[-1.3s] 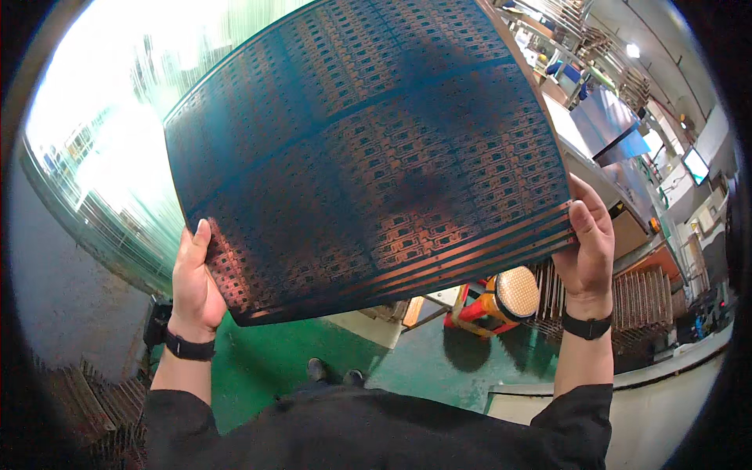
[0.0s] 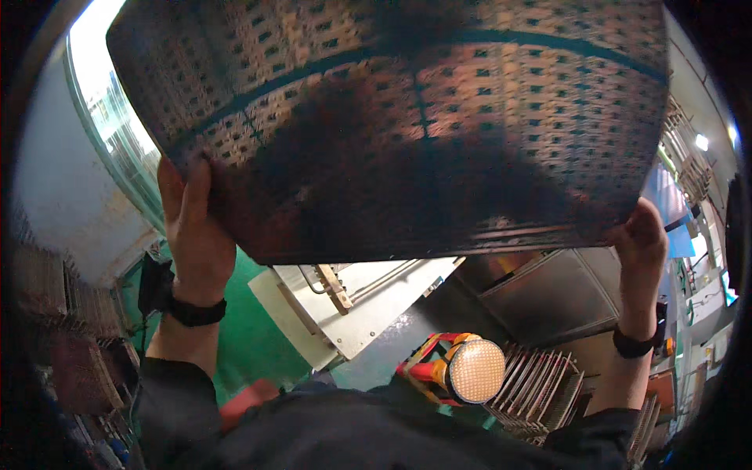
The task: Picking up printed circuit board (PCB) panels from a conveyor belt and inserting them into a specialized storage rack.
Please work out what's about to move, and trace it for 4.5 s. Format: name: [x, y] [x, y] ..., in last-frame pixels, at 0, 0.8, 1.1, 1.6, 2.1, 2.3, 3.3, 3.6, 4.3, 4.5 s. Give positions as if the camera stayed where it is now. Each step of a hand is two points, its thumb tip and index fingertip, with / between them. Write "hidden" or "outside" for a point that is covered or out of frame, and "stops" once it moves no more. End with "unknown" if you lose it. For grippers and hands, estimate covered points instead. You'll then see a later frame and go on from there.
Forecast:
blue and copper PCB panel: [405, 112] [392, 106] [381, 110] [383, 113] [384, 117] [398, 126] [387, 138] [385, 144] [395, 144] [397, 146]
left hand: [191, 164]/[191, 140] [294, 189]/[249, 162] [301, 181]/[259, 162] [285, 195]/[250, 178] [303, 186]/[277, 174] [313, 179]/[287, 165] [318, 204]/[292, 193] [322, 205]/[276, 184] [314, 214]/[282, 197] [312, 215]/[279, 196]
right hand: [612, 228]/[620, 200] [524, 153]/[519, 134] [497, 152]/[493, 136] [474, 158]/[472, 145] [473, 169]/[476, 155] [487, 168]/[490, 154] [473, 179]/[476, 169] [485, 180]/[487, 171] [481, 179]/[484, 167] [492, 183]/[492, 171]

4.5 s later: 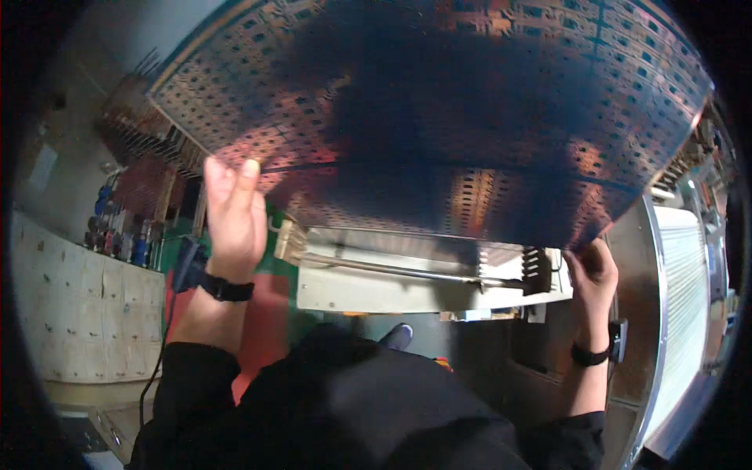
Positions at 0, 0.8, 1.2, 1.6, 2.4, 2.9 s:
blue and copper PCB panel: [435, 129] [444, 143] [439, 150] [432, 171] [389, 218] [389, 218]
left hand: [247, 161]/[234, 133] [239, 177]/[231, 151] [249, 182]/[243, 160] [242, 190]/[236, 164] [209, 206]/[215, 181] [232, 283]/[220, 270]
right hand: [565, 256]/[576, 240] [544, 246]/[550, 237] [562, 256]/[572, 243] [548, 252]/[555, 255] [506, 229]/[522, 149] [524, 257]/[531, 203]

